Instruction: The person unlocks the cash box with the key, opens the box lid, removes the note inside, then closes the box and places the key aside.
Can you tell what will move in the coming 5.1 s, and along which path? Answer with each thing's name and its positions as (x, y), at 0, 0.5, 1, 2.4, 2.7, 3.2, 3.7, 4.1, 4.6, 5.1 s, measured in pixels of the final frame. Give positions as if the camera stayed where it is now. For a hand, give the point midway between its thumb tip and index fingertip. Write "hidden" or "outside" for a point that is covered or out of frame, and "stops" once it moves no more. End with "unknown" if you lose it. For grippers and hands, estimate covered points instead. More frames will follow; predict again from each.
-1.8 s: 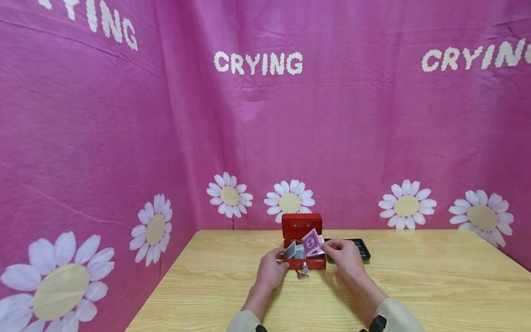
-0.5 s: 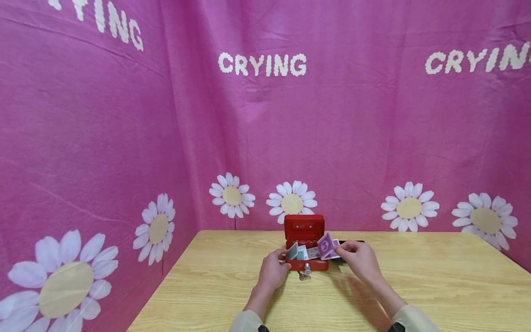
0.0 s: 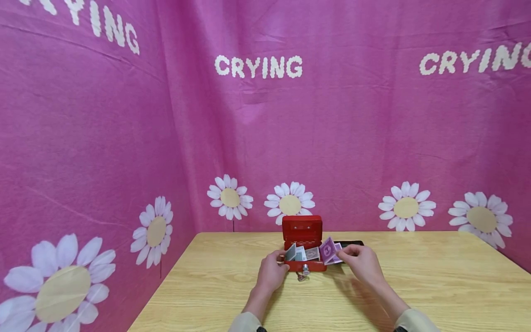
folded purple banknote: (330, 252) (335, 254) (337, 257) (340, 267) (342, 268) (343, 269) (346, 272) (342, 272) stops
right hand: (339, 251) (344, 253) (347, 256) (350, 264) (351, 265) (352, 265) (351, 265) (352, 265) stops

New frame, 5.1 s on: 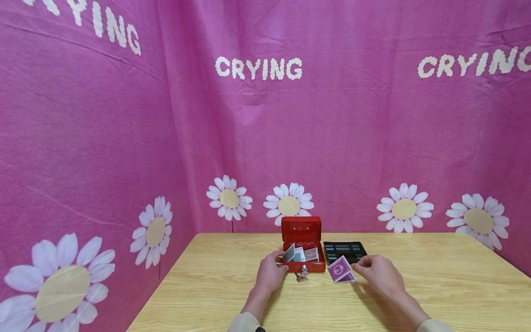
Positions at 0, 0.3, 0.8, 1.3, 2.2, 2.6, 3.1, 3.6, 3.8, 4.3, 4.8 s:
right hand: (353, 263) (348, 259) (339, 256) (330, 253) (321, 252) (317, 251) (311, 253) (305, 253) (302, 253) stops

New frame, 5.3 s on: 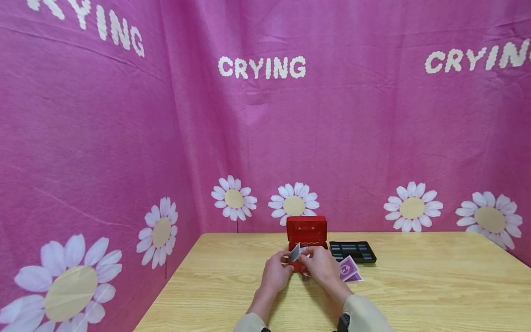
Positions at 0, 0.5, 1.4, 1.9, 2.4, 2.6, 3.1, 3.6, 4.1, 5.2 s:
folded gray-green banknote: (295, 253) (296, 253) (296, 252) (296, 250) (298, 247) (300, 246) (308, 244) (314, 243) (319, 245) (340, 248)
right hand: (301, 252) (302, 252) (301, 251) (302, 250) (305, 247) (306, 246) (314, 245) (319, 244) (324, 246) (345, 248)

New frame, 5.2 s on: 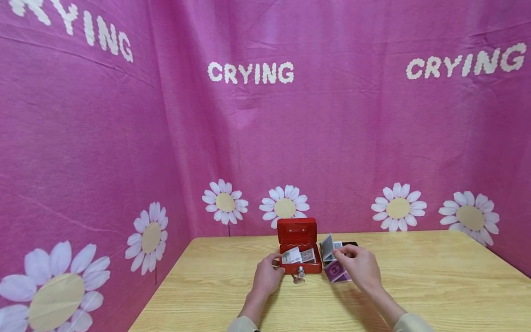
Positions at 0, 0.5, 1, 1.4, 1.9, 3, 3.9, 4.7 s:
folded gray-green banknote: (329, 248) (335, 247) (343, 248) (347, 250) (353, 253) (357, 260) (361, 265) (363, 271)
right hand: (335, 248) (341, 248) (349, 248) (354, 249) (359, 252) (363, 260) (365, 261) (368, 262)

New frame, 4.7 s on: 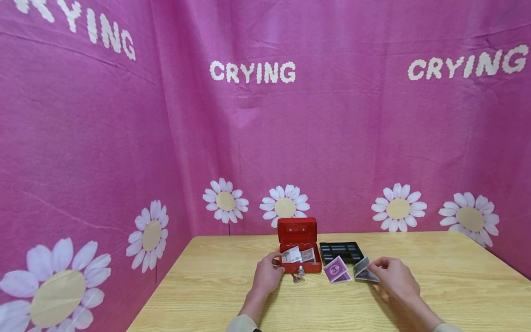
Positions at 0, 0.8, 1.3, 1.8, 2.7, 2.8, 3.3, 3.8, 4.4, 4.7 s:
right hand: (368, 262) (366, 257) (355, 248) (339, 247) (322, 246) (320, 246) (314, 248) (309, 249) (305, 250) (303, 250)

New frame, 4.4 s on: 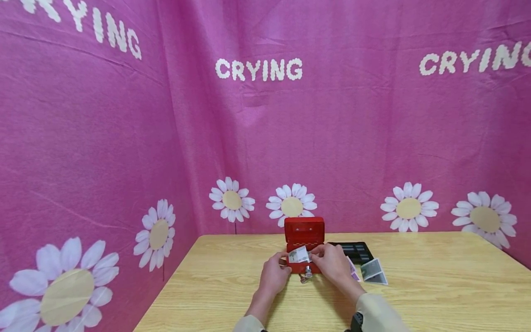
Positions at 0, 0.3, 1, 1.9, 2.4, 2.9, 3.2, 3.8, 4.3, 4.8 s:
folded white banknote: (299, 255) (299, 255) (298, 255) (297, 254) (300, 250) (302, 246) (304, 245) (309, 244) (316, 246) (322, 254)
right hand: (312, 250) (310, 250) (308, 250) (309, 251) (308, 249) (309, 246) (312, 245) (318, 244) (324, 247) (331, 254)

